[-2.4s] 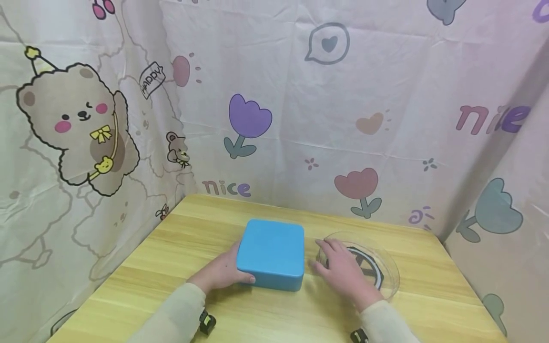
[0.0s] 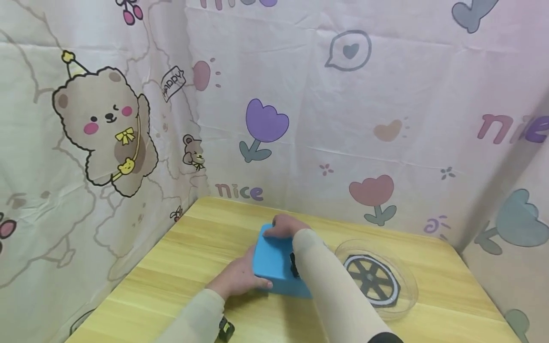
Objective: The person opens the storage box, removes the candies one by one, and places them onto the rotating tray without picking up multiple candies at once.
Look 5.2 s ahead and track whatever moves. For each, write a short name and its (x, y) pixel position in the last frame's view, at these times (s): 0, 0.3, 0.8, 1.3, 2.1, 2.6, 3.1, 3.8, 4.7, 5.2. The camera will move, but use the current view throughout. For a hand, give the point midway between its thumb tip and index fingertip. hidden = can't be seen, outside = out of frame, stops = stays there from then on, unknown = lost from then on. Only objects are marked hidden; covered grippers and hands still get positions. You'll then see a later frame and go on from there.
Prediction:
left hand: (261, 265) (262, 266) (262, 266) (261, 266) (261, 266) (262, 266) (262, 262) (264, 251) (266, 251) (255, 243)
right hand: (263, 232) (263, 232) (263, 233) (276, 232) (306, 236) (309, 233) (314, 238) (316, 255) (316, 254) (304, 246)

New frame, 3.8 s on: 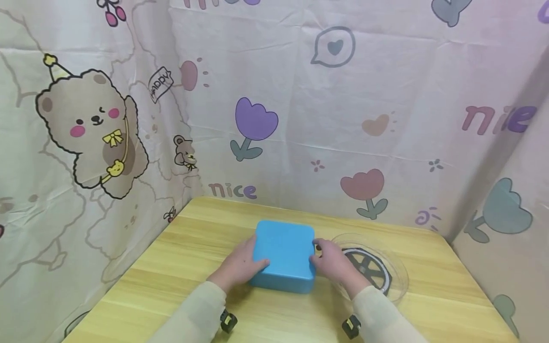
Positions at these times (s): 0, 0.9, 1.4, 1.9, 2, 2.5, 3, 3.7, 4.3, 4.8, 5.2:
blue square box lid: (285, 249) (285, 247) (274, 240) (249, 235) (244, 234) (222, 235) (210, 242) (214, 251) stops
left hand: (256, 248) (258, 248) (247, 241) (221, 232) (216, 232) (196, 232) (190, 242) (197, 253) (215, 248) (243, 251) (248, 251)
right hand: (308, 251) (307, 249) (295, 242) (265, 239) (258, 239) (226, 243) (208, 252) (212, 261) (225, 246) (263, 245) (272, 248)

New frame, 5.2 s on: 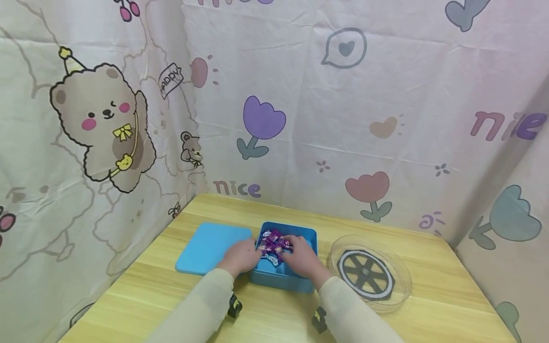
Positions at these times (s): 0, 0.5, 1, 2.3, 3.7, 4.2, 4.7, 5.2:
purple wrapped candy: (280, 253) (280, 252) (280, 253) (313, 250) (356, 271) (358, 274) stops
right hand: (277, 247) (271, 254) (271, 256) (306, 254) (352, 273) (338, 263) (295, 258) (271, 262)

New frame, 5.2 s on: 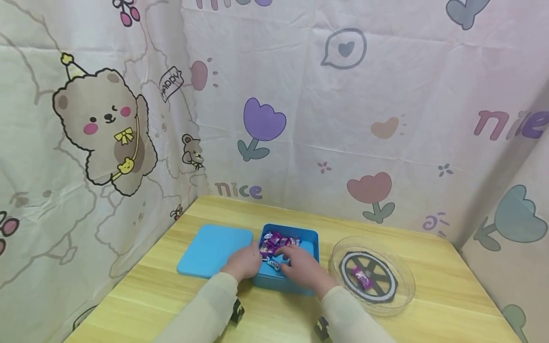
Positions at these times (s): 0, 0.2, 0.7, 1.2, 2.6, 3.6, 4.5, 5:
blue and white wrapped candy: (273, 264) (273, 264) (278, 263) (280, 261) (350, 257) (357, 260) (367, 273) (367, 273)
right hand: (271, 263) (268, 265) (270, 271) (275, 270) (346, 262) (352, 262) (286, 251) (274, 248)

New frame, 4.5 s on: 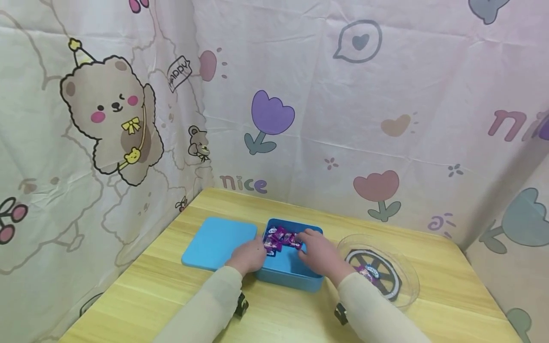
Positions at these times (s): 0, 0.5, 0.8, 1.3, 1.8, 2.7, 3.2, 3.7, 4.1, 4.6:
purple wrapped candy: (290, 240) hidden hidden hidden (295, 253) (299, 247) (333, 244) (347, 257) (345, 260) hidden
right hand: (291, 247) (279, 244) (279, 247) (286, 255) (287, 260) (292, 251) (327, 249) (343, 261) (340, 264) (324, 252)

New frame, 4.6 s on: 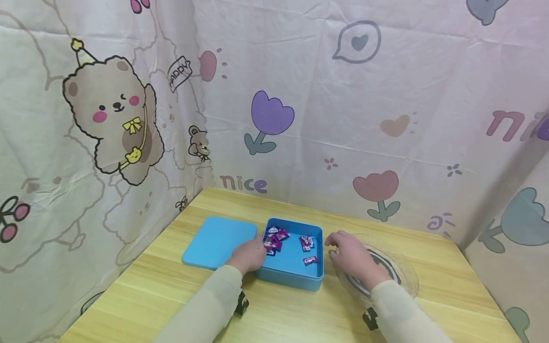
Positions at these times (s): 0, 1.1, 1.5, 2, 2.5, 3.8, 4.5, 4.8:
purple wrapped candy: (310, 260) (310, 260) (306, 259) (304, 258) (304, 258) (319, 242) (351, 249) (352, 251)
right hand: (324, 251) (298, 259) (298, 260) (299, 262) (298, 262) (313, 243) (348, 254) (350, 255)

